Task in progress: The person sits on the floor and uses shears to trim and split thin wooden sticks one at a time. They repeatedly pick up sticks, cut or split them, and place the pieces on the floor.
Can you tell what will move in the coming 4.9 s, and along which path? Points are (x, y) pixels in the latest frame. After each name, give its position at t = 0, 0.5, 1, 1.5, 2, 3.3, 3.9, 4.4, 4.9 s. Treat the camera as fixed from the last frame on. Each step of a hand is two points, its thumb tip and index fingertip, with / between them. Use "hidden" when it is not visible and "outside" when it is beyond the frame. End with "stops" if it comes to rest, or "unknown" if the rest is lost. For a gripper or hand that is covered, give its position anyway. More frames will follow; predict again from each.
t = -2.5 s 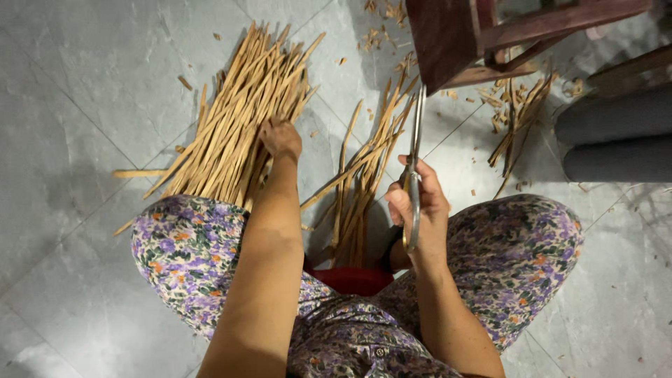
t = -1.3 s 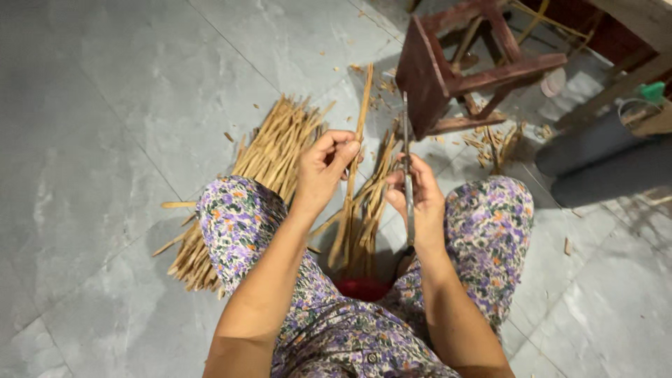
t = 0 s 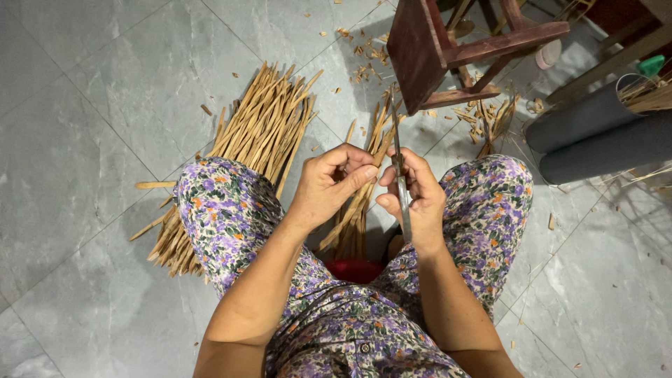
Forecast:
metal shears: (400, 168) (400, 167) (398, 151) (403, 131) (397, 141) (378, 146) (365, 160) (343, 182) (400, 154)
thin tan stick: (368, 178) (366, 180) (362, 168) (389, 140) (363, 166) hidden hidden hidden hidden
thin tan stick: hidden hidden hidden hidden hidden (321, 109) (370, 121) (338, 149) (353, 160)
left hand: (373, 172)/(371, 164) (372, 172)/(368, 167) (369, 140)/(366, 139) (375, 171)/(371, 164) (365, 172)/(358, 168) (320, 104)/(319, 100) (372, 134)/(360, 123) (341, 109)/(350, 100) (364, 139)/(365, 130)
right hand: (373, 199)/(394, 152) (374, 198)/(392, 152) (369, 177)/(389, 144) (383, 146)/(401, 127) (384, 155)/(396, 137) (365, 153)/(376, 137) (348, 170)/(357, 148) (329, 188)/(333, 165) (378, 180)/(394, 141)

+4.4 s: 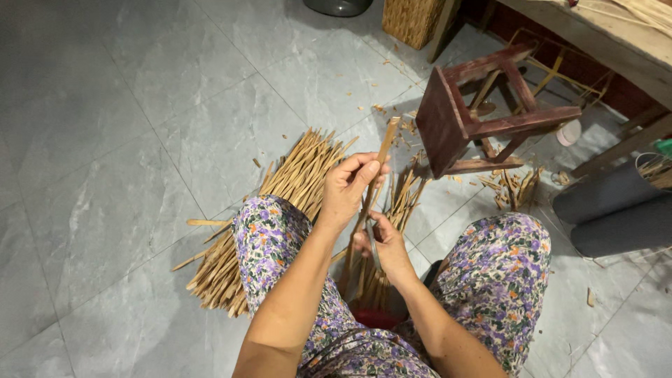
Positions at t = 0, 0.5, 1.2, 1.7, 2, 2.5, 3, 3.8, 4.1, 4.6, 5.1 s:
metal shears: (371, 231) (424, 205) (432, 210) (432, 213) (431, 211) (412, 209) (475, 192) (451, 198) (441, 196) (444, 198) (404, 213)
thin tan stick: (369, 200) (382, 206) (397, 218) (398, 225) (398, 224) (394, 206) (435, 204) hidden hidden hidden hidden
thin tan stick: hidden hidden hidden hidden hidden hidden hidden (324, 213) (325, 217) (387, 173) (404, 175)
left hand: (374, 164)/(383, 158) (392, 189)/(394, 182) (405, 206)/(408, 202) (407, 212)/(408, 206) (407, 210)/(408, 206) (402, 191)/(401, 186) (405, 243)/(413, 240) (340, 215)/(327, 212) (333, 226)/(323, 225) (386, 177)/(382, 168) (404, 187)/(408, 179)
right hand: (357, 235)/(363, 215) (403, 225)/(419, 194) (408, 233)/(426, 197) (407, 239)/(425, 201) (409, 234)/(426, 202) (386, 225)/(401, 202) (445, 197)/(467, 186) (428, 206)/(444, 196) (419, 207)/(432, 195) (419, 209)/(436, 195) (388, 222)/(400, 205)

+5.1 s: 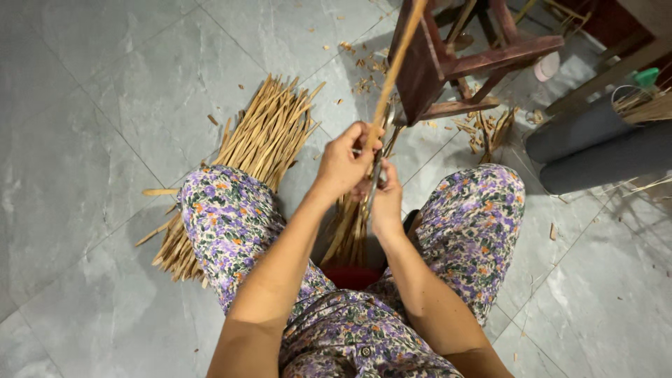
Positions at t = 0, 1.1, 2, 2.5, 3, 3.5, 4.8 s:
metal shears: (377, 168) (399, 163) (399, 167) (399, 168) (402, 167) (449, 144) (411, 154)
thin tan stick: (375, 128) (366, 182) (366, 187) (367, 191) (365, 188) (413, 169) hidden
left hand: (375, 141)/(379, 132) (378, 153)/(382, 143) (382, 160)/(387, 150) (384, 163)/(386, 154) (379, 155)/(381, 147) (384, 206)/(395, 191) (289, 174)/(280, 169)
right hand: (361, 179)/(373, 159) (374, 196)/(395, 151) (382, 201)/(394, 155) (385, 201)/(395, 156) (372, 195)/(395, 158) (414, 161)/(438, 143) (390, 166)/(403, 151)

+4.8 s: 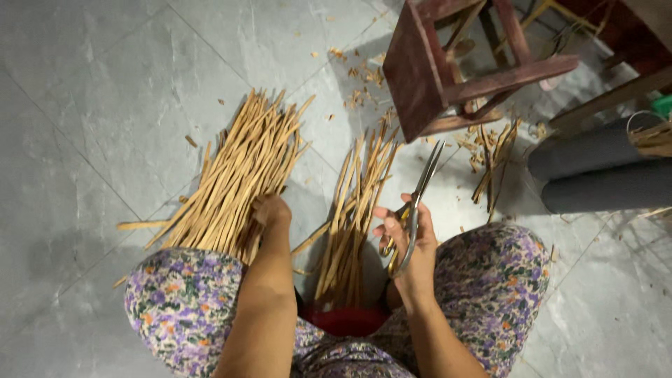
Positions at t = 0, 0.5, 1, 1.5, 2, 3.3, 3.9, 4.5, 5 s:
metal shears: (414, 204) (412, 204) (403, 202) (381, 202) (331, 243) (419, 254) (418, 251) (409, 213) (422, 194)
thin tan stick: hidden (279, 205) (317, 166) (390, 169) (333, 185) (376, 275) (378, 273) (398, 221) (358, 191)
left hand: (278, 198)/(268, 191) (282, 216)/(266, 206) (318, 169)/(313, 168) (377, 200)/(370, 191) (348, 177)/(354, 162) (391, 266)/(395, 243) (394, 264)/(393, 241) (395, 218)/(396, 189) (355, 214)/(352, 210)
right hand: (391, 219)/(404, 198) (388, 220)/(401, 198) (379, 217)/(394, 195) (356, 217)/(374, 195) (318, 246)/(327, 219) (392, 297)/(410, 235) (389, 284)/(407, 234) (382, 232)/(397, 205) (401, 201)/(415, 187)

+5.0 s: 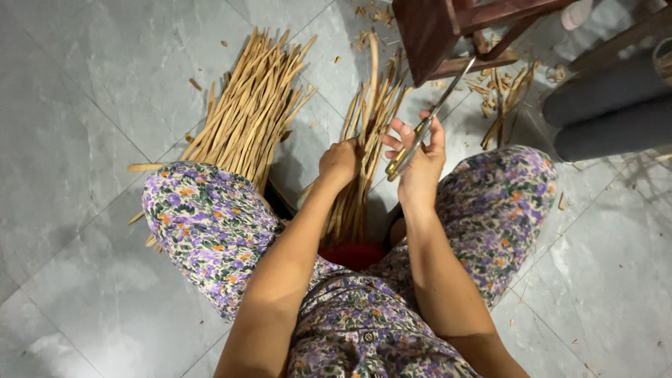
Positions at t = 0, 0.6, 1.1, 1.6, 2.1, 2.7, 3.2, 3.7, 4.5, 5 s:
metal shears: (427, 121) (418, 123) (408, 126) (411, 129) (430, 130) (358, 176) (406, 148) (406, 148) (406, 153) (468, 129)
thin tan stick: hidden hidden hidden (347, 56) (444, 130) (368, 117) (374, 121) (372, 123) (369, 119) (382, 120)
left hand: (360, 154)/(357, 152) (277, 151)/(274, 142) (263, 135)/(252, 129) (349, 66)/(348, 67) (377, 171)/(381, 163) (375, 103)/(375, 93) (375, 136)/(377, 131) (384, 144)/(383, 134) (391, 131)/(393, 115) (391, 156)/(394, 158)
right hand: (405, 127)/(421, 115) (398, 138)/(408, 124) (390, 139)/(399, 127) (392, 144)/(404, 122) (402, 148)/(423, 124) (340, 180)/(357, 147) (385, 170)/(395, 135) (386, 174)/(398, 138) (379, 164)/(395, 139) (434, 138)/(460, 120)

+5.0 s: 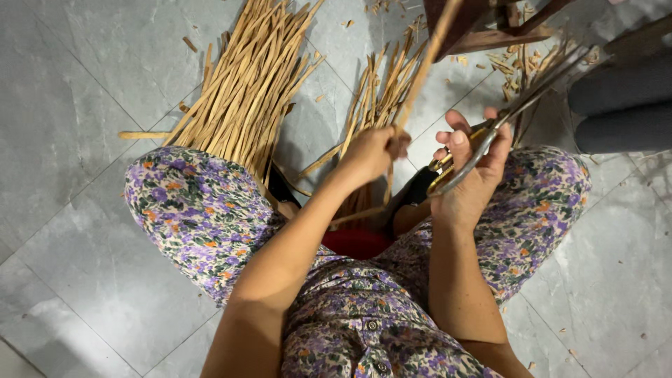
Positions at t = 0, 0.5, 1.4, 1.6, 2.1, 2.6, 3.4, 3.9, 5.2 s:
metal shears: (496, 124) (479, 119) (449, 117) (444, 121) (387, 140) (388, 157) (442, 146) (450, 148) (401, 115)
thin tan stick: (404, 116) (414, 174) stops
thin tan stick: hidden hidden (321, 80) (369, 75) (401, 96) (380, 113) (406, 154) (409, 167) hidden
left hand: (403, 143)/(406, 144) (349, 108)/(338, 97) (326, 80)/(322, 73) (373, 73)/(373, 66) (393, 113)/(394, 94) (388, 94)/(385, 91) (422, 132)/(419, 130) (429, 144)/(427, 132) (295, 119)/(286, 109)
right hand: (456, 132)/(487, 112) (442, 137)/(466, 116) (420, 134)/(438, 114) (412, 136)/(434, 115) (364, 156)/(378, 133) (366, 157)/(379, 130) (413, 178)/(433, 132) (420, 173)/(440, 133) (385, 122)/(400, 110)

